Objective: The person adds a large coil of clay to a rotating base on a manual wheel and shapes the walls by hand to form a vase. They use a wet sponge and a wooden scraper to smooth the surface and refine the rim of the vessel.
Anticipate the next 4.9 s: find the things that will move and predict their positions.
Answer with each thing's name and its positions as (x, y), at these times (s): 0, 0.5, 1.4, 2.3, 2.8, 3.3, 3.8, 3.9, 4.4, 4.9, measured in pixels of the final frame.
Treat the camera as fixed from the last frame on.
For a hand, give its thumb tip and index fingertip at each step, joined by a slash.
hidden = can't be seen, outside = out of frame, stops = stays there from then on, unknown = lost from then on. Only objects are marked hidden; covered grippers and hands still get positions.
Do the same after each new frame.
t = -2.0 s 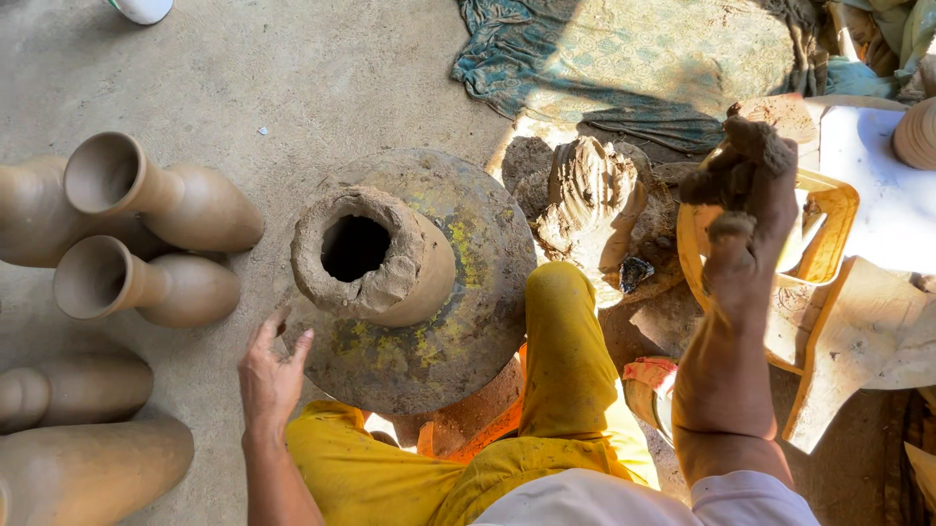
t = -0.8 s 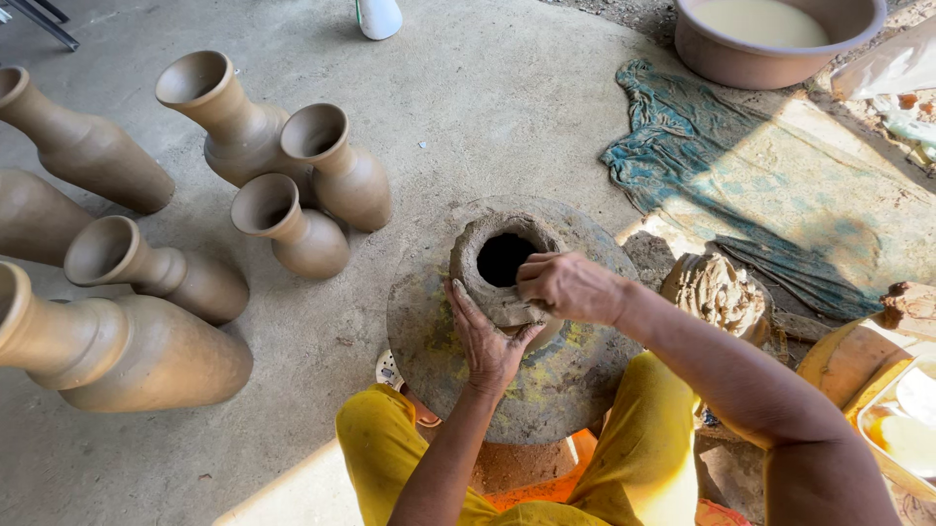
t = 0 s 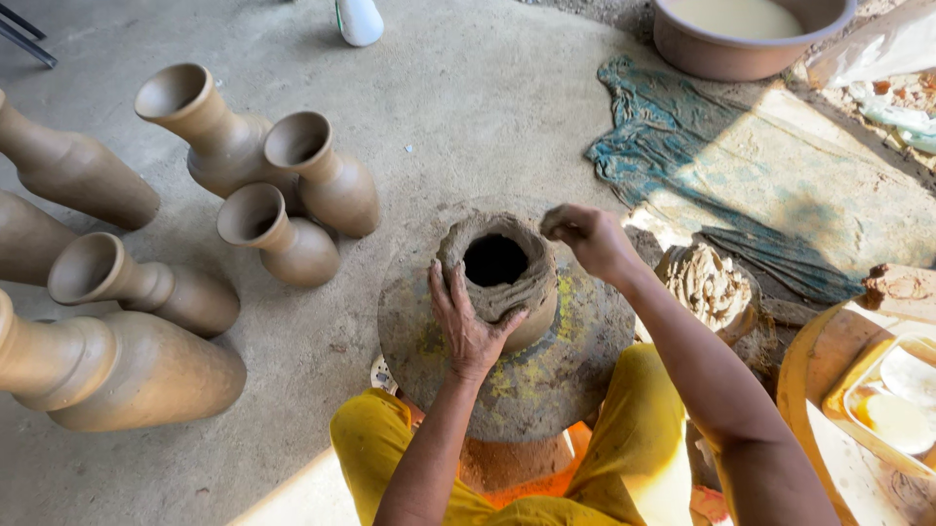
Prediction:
small piece of wet clay: (559, 222) (509, 282) hidden hidden hidden hidden hidden hidden hidden hidden
left hand: (526, 310)/(456, 262) (516, 316)/(449, 253) (488, 224)/(495, 185) (494, 223)/(523, 175) (492, 225)/(526, 179) (490, 221)/(526, 179) (499, 227)/(537, 181) (502, 220)/(543, 185) (502, 223)/(546, 194) (505, 230)/(543, 189)
right hand: (554, 233)/(543, 226) (523, 312)/(508, 277) (549, 387)/(556, 362) (504, 420)/(503, 393) (548, 391)/(556, 369) (544, 389)/(547, 360) (536, 406)/(545, 382) (528, 409)/(535, 383) (544, 397)/(550, 372) (533, 405)/(533, 385)

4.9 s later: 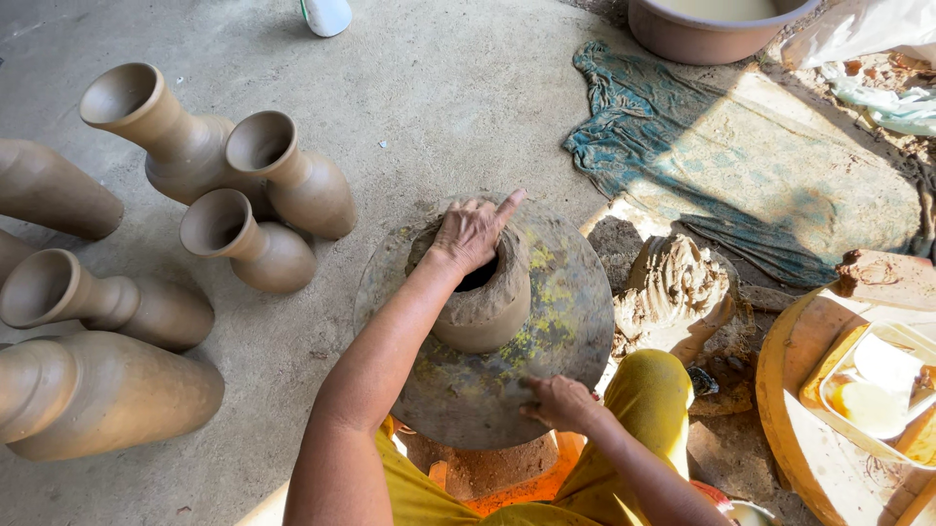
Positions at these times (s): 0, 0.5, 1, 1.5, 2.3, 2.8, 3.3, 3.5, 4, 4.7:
left hand: (485, 231)/(522, 188) (486, 234)/(520, 178) (493, 210)/(535, 177) (494, 233)/(534, 191) (491, 234)/(527, 192) (486, 238)/(509, 172) (490, 219)/(531, 184) (482, 232)/(509, 170) (489, 221)/(527, 181) (481, 224)/(513, 176)
right hand: (521, 406)/(521, 385) (535, 399)/(542, 377) (515, 428)/(520, 404) (551, 386)/(561, 363) (540, 390)/(539, 357) (538, 389)/(547, 361) (511, 431)/(513, 396) (493, 435)/(496, 400) (538, 377)/(544, 348) (500, 437)/(506, 404)

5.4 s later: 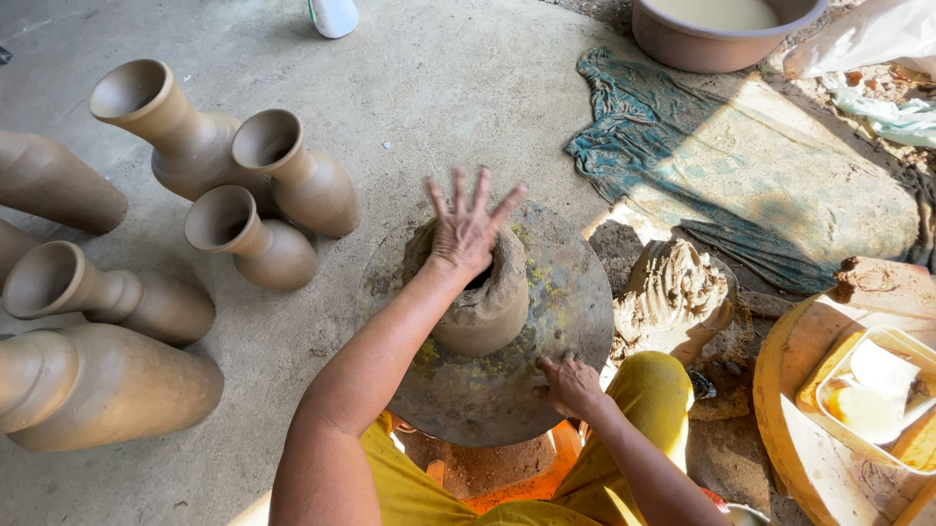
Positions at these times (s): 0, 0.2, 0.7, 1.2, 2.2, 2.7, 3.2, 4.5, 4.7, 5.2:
left hand: (476, 223)/(510, 175) (471, 241)/(495, 180) (483, 227)/(510, 166) (485, 223)/(528, 185) (476, 227)/(503, 178) (483, 242)/(499, 182) (485, 236)/(507, 168) (471, 245)/(483, 181) (459, 230)/(492, 176) (446, 201)/(431, 169)
right hand: (533, 389)/(540, 359) (523, 409)/(531, 379) (521, 412)/(522, 383) (549, 375)/(558, 353) (536, 389)/(539, 361) (520, 423)/(527, 395) (542, 403)/(545, 371) (546, 395)/(551, 376) (538, 429)/(536, 388) (528, 416)/(518, 390)

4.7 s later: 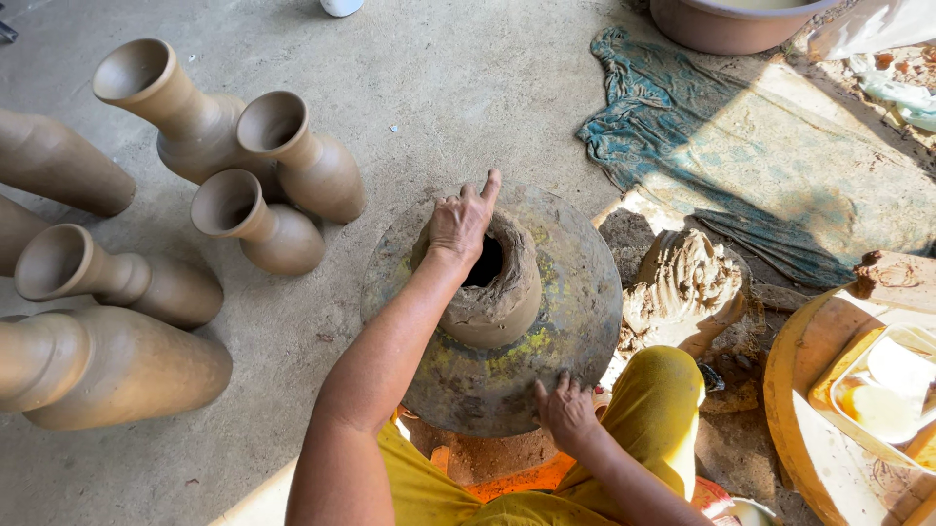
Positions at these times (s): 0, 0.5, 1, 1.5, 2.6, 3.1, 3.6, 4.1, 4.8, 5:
small piece of wet clay: hidden hidden (557, 218) (553, 227) (565, 233) (566, 234) (559, 234) (565, 240) (565, 253) (562, 265)
left hand: (464, 215)/(497, 160) (451, 186)/(435, 152) (382, 318)/(358, 320) (396, 350)/(380, 360) (533, 459)/(527, 453) (387, 336)/(360, 336) (474, 407)/(461, 412) (539, 443)/(534, 439) stops
right hand: (541, 415)/(539, 375) (531, 402)/(521, 377) (533, 228)/(531, 214) (526, 235)/(528, 224) (538, 244)/(540, 232) (537, 249)/(539, 235) (532, 250)/(535, 236) (535, 258)/(537, 244) (536, 268)/(539, 257) (533, 279)/(534, 269)

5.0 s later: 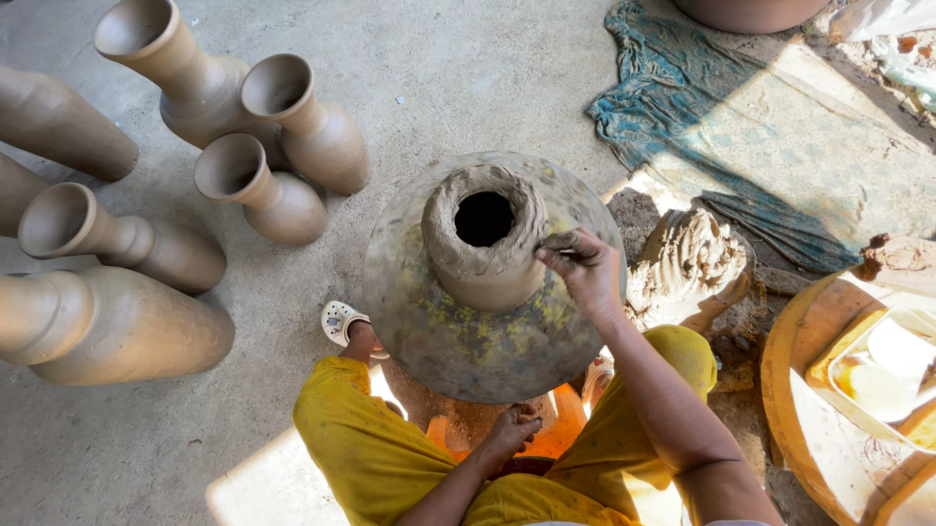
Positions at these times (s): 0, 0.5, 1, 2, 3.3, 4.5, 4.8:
small piece of wet clay: (569, 244) (876, 241) (744, 340) hidden hidden hidden hidden
left hand: (540, 419)/(533, 414) (517, 424)/(514, 415) (505, 437)/(501, 426) (488, 453)/(485, 452) (540, 445)/(537, 433) (399, 342)/(378, 352) (428, 364)/(396, 380)
right hand: (539, 257)/(540, 248) (791, 256)/(826, 265) (736, 341)/(762, 301) (714, 510)/(703, 499) (495, 200)/(490, 141) (490, 188)/(487, 135) (492, 189)/(486, 136)

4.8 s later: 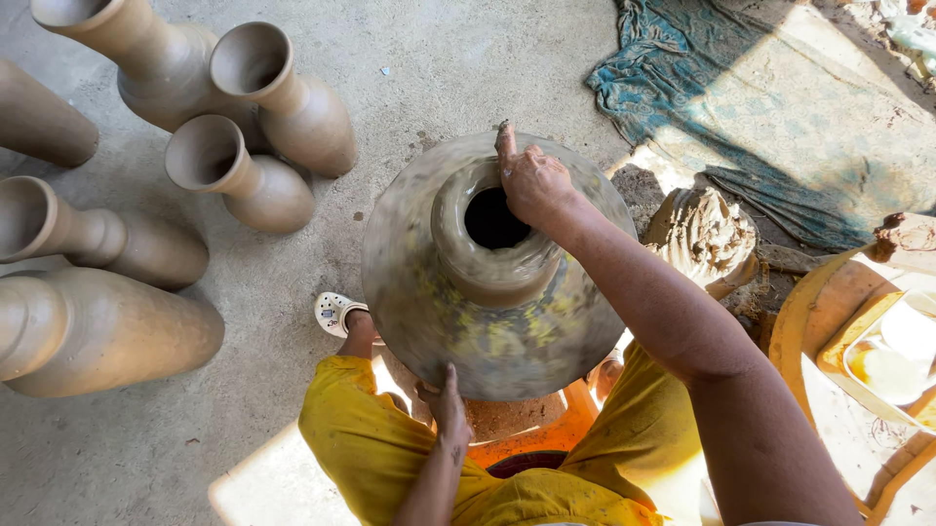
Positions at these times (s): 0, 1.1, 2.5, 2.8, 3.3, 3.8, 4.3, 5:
left hand: (444, 358)/(410, 373) (564, 425)/(556, 413) (541, 407)/(541, 406) (367, 270)/(340, 270) (565, 423)/(559, 411) stops

